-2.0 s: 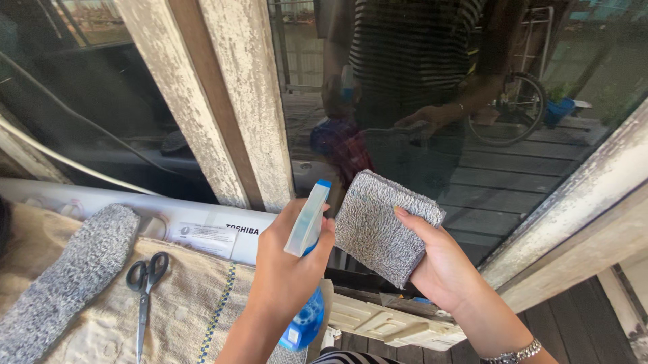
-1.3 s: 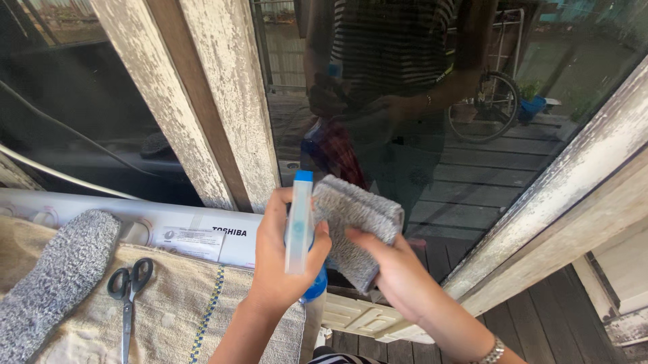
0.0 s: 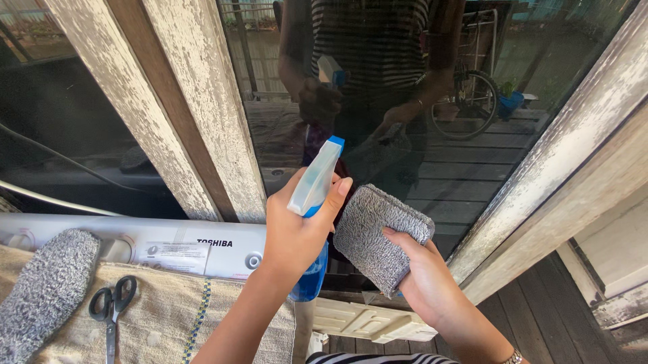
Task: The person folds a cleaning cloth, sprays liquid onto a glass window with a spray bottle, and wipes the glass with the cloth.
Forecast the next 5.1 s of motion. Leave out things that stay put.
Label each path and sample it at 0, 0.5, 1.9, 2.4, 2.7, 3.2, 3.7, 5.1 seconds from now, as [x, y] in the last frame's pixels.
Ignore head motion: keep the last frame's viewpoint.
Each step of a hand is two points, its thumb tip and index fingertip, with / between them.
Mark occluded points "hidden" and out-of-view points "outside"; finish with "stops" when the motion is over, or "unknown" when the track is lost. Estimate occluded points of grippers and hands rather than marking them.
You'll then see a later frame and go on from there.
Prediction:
folded gray cleaning cloth: [382, 238] [375, 242] [372, 245] [371, 247] [371, 248] [376, 249] [376, 249] [360, 254]
blue spray bottle: [310, 230] [303, 227] [297, 228] [280, 217] [271, 208] [315, 212] [312, 209] [196, 290]
left hand: [346, 183]/[338, 183] [342, 187]/[333, 184] [328, 187]/[321, 180] [305, 178]/[298, 170] [300, 175]/[291, 167] [359, 189]/[349, 174] [352, 179]/[344, 174] [223, 249]/[213, 222]
right hand: [391, 229]/[377, 220] [384, 232]/[371, 223] [382, 234]/[370, 226] [381, 236]/[371, 227] [382, 236]/[371, 227] [381, 237]/[368, 229] [383, 238]/[371, 227] [371, 241]/[356, 233]

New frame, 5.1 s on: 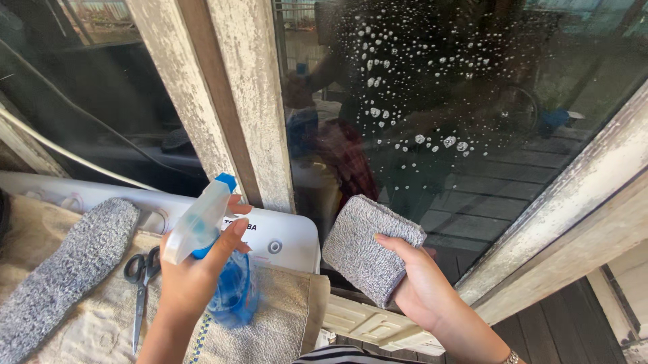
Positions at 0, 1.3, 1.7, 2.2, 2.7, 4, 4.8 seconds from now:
folded gray cleaning cloth: [372, 249] [367, 245] [296, 248] [280, 258] [290, 257] [411, 197] [406, 187]
blue spray bottle: [217, 259] [181, 266] [114, 314] [96, 346] [88, 352] hidden hidden
left hand: [244, 225]/[237, 200] [177, 224]/[176, 222] [115, 266]/[114, 264] [94, 303]/[84, 303] [112, 313]/outside [325, 222]/[314, 180] [317, 221]/[306, 180]
right hand: [384, 237]/[370, 229] [377, 242]/[361, 230] [303, 242]/[291, 233] [287, 250]/[273, 241] [294, 253]/[282, 239] [399, 220]/[392, 198] [398, 212]/[388, 188]

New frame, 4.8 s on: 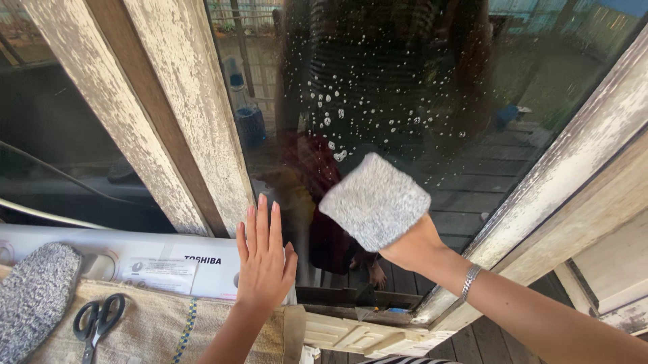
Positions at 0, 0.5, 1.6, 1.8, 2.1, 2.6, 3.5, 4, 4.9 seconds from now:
folded gray cleaning cloth: [376, 202] [303, 168] [318, 172] [321, 176] [324, 177] [325, 174] [335, 179] [335, 185] [343, 188]
left hand: [287, 248]/[271, 206] [286, 250]/[267, 209] [284, 248]/[258, 209] [290, 253]/[266, 212] [311, 246]/[291, 198] [311, 234]/[292, 184] [298, 148]/[313, 143] [301, 155]/[310, 150] [294, 159]/[305, 151]
right hand: [371, 229]/[358, 205] [293, 206]/[286, 182] [300, 206]/[293, 181] [298, 219]/[292, 186] [297, 239]/[297, 186] [315, 219]/[309, 199] [331, 216]/[323, 193] [344, 235]/[335, 212] [347, 214]/[363, 194]

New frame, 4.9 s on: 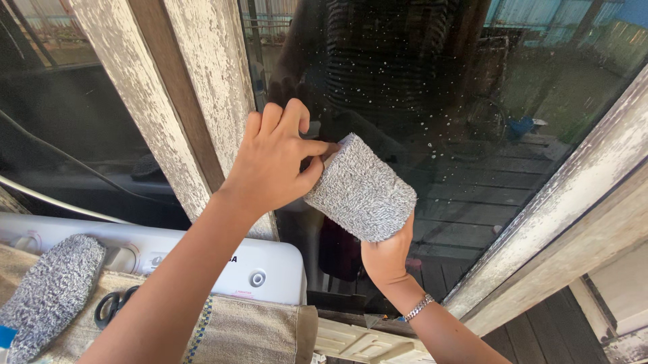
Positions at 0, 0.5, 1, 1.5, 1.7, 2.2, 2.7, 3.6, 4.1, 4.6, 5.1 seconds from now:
folded gray cleaning cloth: [360, 189] [368, 174] [366, 182] [369, 170] [367, 170] [364, 173] [362, 161] [366, 171] [369, 172] [371, 171] [366, 174]
left hand: [315, 158]/[326, 151] [320, 160]/[321, 154] [318, 160]/[326, 155] [315, 163]/[324, 161] [314, 162]/[324, 160] [302, 158]/[315, 159] [255, 194]/[269, 172] [343, 195]/[342, 201] [344, 194]/[337, 193] [344, 189]/[334, 187] [333, 193]/[313, 197]
right hand: [362, 215]/[379, 196] [377, 212]/[374, 193] [394, 232]/[393, 226] [414, 214]/[430, 195] [415, 212]/[413, 197] [363, 205]/[344, 183] [361, 190]/[348, 168] [366, 193]/[350, 175] [362, 200]/[351, 179] [377, 200]/[353, 184] [371, 240]/[350, 208]

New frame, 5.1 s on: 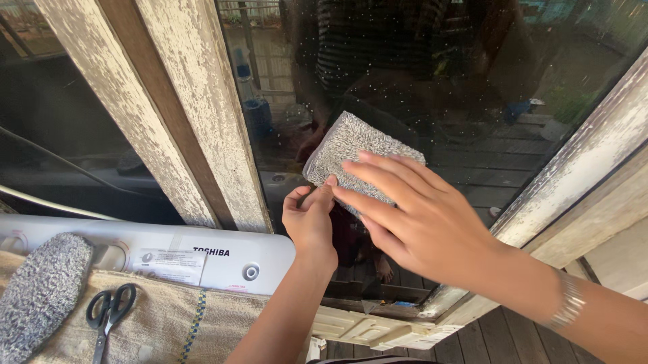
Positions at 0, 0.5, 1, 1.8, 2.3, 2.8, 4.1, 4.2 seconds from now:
folded gray cleaning cloth: [361, 162] [363, 160] [335, 155] [341, 78] [361, 173] [466, 131] [366, 93] [341, 80]
left hand: [328, 182]/[307, 187] [274, 215]/[265, 201] [256, 266]/[254, 242] [286, 275]/[281, 238] [287, 273]/[280, 238] [288, 272]/[284, 236] [292, 280]/[280, 234] [291, 280]/[279, 233]
right hand: [367, 232]/[344, 199] [347, 201]/[320, 171] [324, 201]/[289, 164] [326, 143]/[283, 103] [358, 203]/[318, 182] [445, 183]/[414, 150] [330, 151]/[326, 97] [301, 134]/[301, 78]

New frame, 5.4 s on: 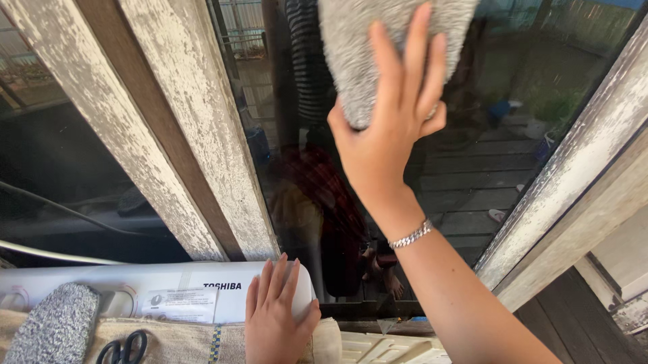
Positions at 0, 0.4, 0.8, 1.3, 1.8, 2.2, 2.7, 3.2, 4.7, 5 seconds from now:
folded gray cleaning cloth: [395, 45] [445, 120] [511, 73] [421, 127] [501, 87] [426, 71] [399, 157] [464, 122] [417, 128] [407, 91]
right hand: [351, 95]/[388, 38] [400, 167]/[423, 121] [447, 122]/[494, 70] [389, 175]/[400, 134] [439, 123]/[485, 84] [383, 112]/[422, 59] [399, 199]/[381, 165] [441, 175]/[441, 133] [407, 176]/[401, 136] [377, 150]/[386, 98]

